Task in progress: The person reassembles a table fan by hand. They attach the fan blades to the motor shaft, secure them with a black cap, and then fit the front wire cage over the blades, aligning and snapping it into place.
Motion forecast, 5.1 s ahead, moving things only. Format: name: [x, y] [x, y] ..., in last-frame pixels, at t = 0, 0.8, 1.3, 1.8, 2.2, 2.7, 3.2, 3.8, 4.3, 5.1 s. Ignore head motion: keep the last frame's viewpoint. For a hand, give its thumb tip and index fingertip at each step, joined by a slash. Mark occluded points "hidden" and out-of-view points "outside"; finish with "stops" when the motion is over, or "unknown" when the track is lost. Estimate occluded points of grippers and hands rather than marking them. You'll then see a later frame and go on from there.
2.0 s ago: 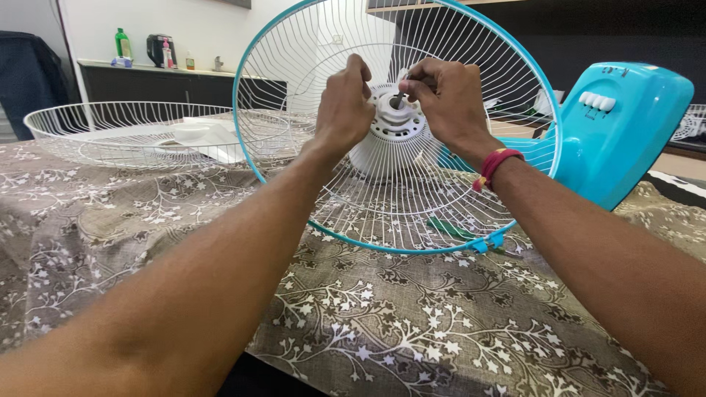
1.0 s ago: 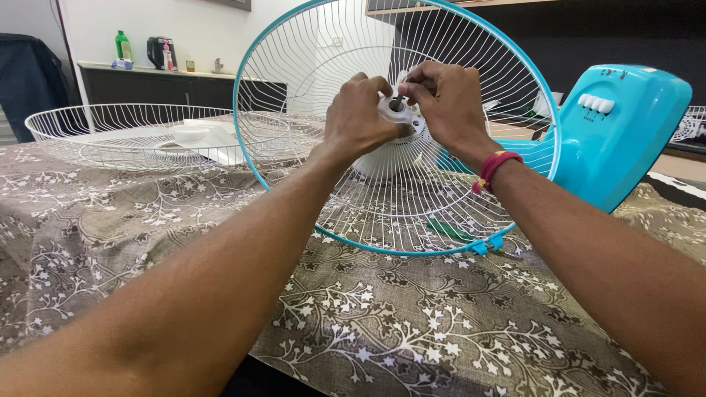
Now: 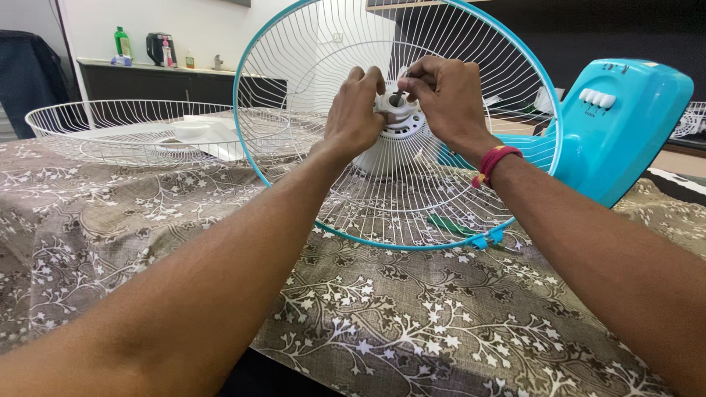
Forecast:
left hand: [393, 119]/[380, 94] [404, 125]/[378, 89] [416, 124]/[377, 93] [385, 114]/[375, 95] [381, 111]/[379, 99] [375, 111]/[384, 96] [393, 110]/[375, 108] [403, 93]/[373, 98] [403, 86]/[387, 87] [405, 93]/[378, 98]
right hand: [405, 79]/[406, 81] [406, 82]/[407, 82] [405, 83]/[405, 83] [404, 84]/[404, 84] [405, 84]/[404, 85] [405, 84]/[404, 84] [403, 89]/[403, 87] [397, 139]/[410, 102] [391, 153]/[411, 126] [395, 152]/[406, 95]

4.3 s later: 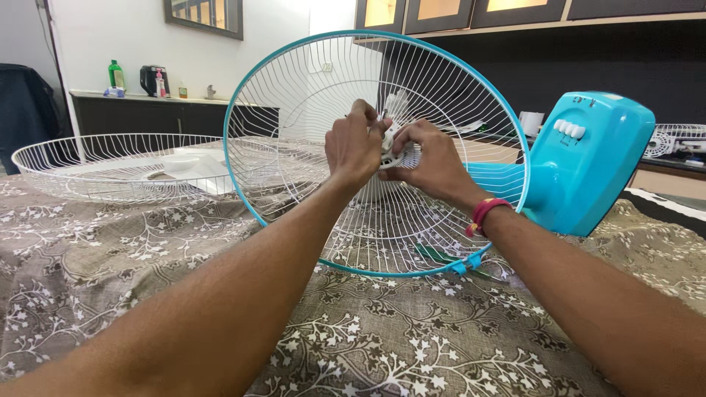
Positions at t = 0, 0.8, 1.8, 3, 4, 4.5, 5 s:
white plastic lock nut: [389, 143] [385, 142] [387, 137] [390, 138] [407, 126] [381, 122] [380, 127]
left hand: [388, 120]/[373, 121] [390, 127]/[365, 131] [391, 119]/[373, 129] [383, 128]/[376, 122] [396, 147]/[395, 114] [377, 125]/[363, 114] [384, 128]/[368, 123]
right hand: [379, 184]/[397, 157] [382, 182]/[391, 128] [381, 182]/[395, 156] [381, 179]/[394, 113] [426, 135]/[412, 103] [386, 140]/[378, 104] [380, 136]/[395, 129]

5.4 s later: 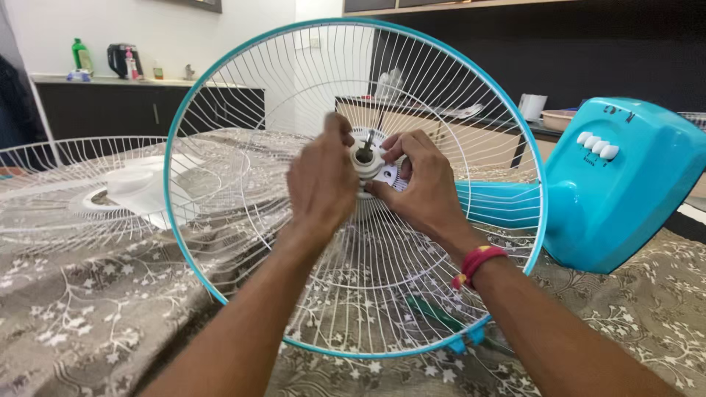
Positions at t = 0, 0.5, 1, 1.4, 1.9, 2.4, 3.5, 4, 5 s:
left hand: [344, 144]/[341, 133] [357, 177]/[350, 130] [368, 180]/[354, 135] [375, 180]/[358, 144] [384, 179]/[358, 145] [354, 193]/[343, 155] [337, 155]/[344, 153] [350, 172]/[346, 154] [351, 167]/[345, 155]
right hand: [363, 189]/[384, 166] [372, 188]/[390, 175] [379, 186]/[384, 150] [390, 178]/[363, 140] [374, 182]/[393, 151] [357, 176]/[398, 178] [352, 175]/[391, 173] [382, 161]/[361, 143] [385, 173]/[383, 145]

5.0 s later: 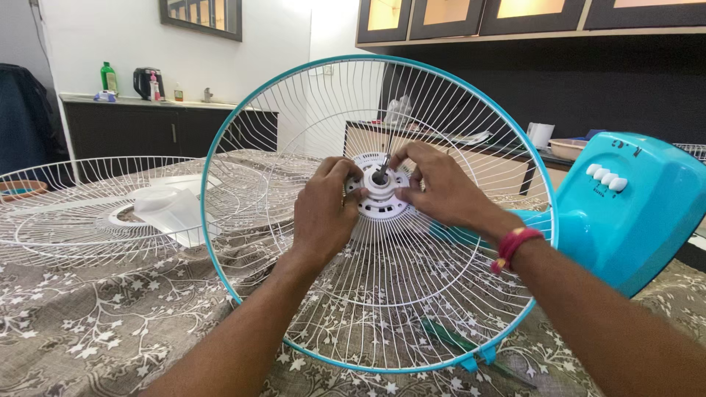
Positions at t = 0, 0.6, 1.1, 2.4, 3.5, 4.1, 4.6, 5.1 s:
left hand: [364, 193]/[358, 181] [362, 182]/[360, 181] [376, 191]/[359, 177] [369, 197]/[362, 172] [364, 200]/[352, 173] [384, 203]/[359, 181] [383, 204]/[363, 178] [378, 203]/[362, 174]
right hand: [397, 199]/[394, 173] [389, 210]/[401, 181] [382, 200]/[403, 189] [375, 202]/[387, 166] [363, 178]/[393, 182] [393, 217]/[397, 176] [393, 238]/[399, 178] [390, 235]/[397, 180]

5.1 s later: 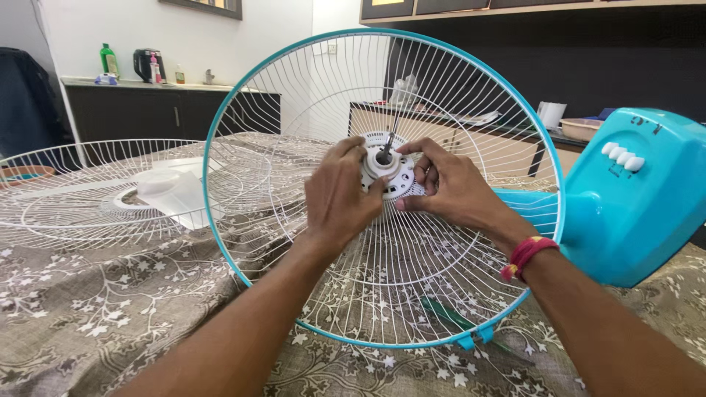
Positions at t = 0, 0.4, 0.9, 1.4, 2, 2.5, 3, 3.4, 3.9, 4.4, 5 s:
white plastic lock nut: [383, 162] [382, 165] [382, 167] [381, 166] [383, 164] [383, 164] [383, 163] [382, 162] [378, 161] [383, 161] [395, 149]
left hand: [380, 182]/[364, 153] [377, 191]/[362, 149] [371, 192]/[370, 144] [361, 174]/[375, 147] [367, 169]/[366, 156] [367, 161]/[360, 165] [358, 171]/[363, 164] [357, 172]/[363, 161] [366, 171]/[364, 159] [381, 181]/[367, 158] [402, 167]/[386, 149]
right hand: [392, 214]/[399, 159] [398, 219]/[403, 163] [394, 214]/[403, 176] [394, 201]/[405, 176] [400, 179]/[388, 145] [395, 180]/[405, 143] [380, 182]/[410, 156] [362, 167]/[393, 134] [364, 156]/[395, 156] [382, 152]/[393, 155] [397, 133]/[398, 131]

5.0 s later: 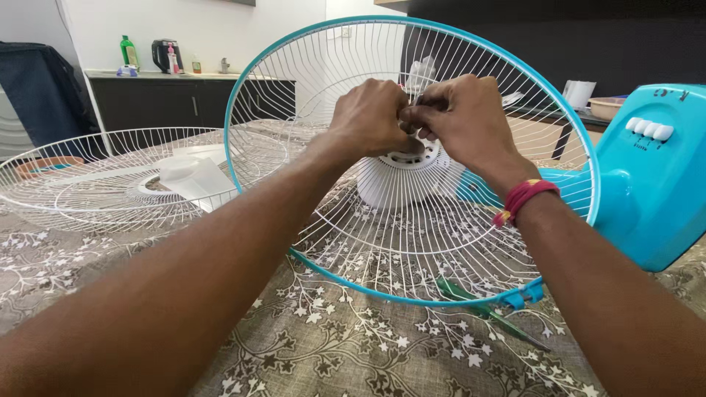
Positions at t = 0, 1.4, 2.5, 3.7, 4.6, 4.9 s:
white plastic lock nut: [409, 129] [412, 137] [423, 136] [390, 130] [389, 134] [403, 139]
left hand: [416, 148]/[400, 130] [421, 114]/[395, 109] [431, 115]/[411, 133] [393, 98]/[384, 117] [396, 101]/[382, 123] [412, 110]/[399, 128]
right hand: [412, 111]/[413, 110] [414, 170]/[423, 126] [412, 160]/[432, 136] [517, 41]/[513, 42] [532, 213]/[521, 180] [547, 213]/[530, 159]

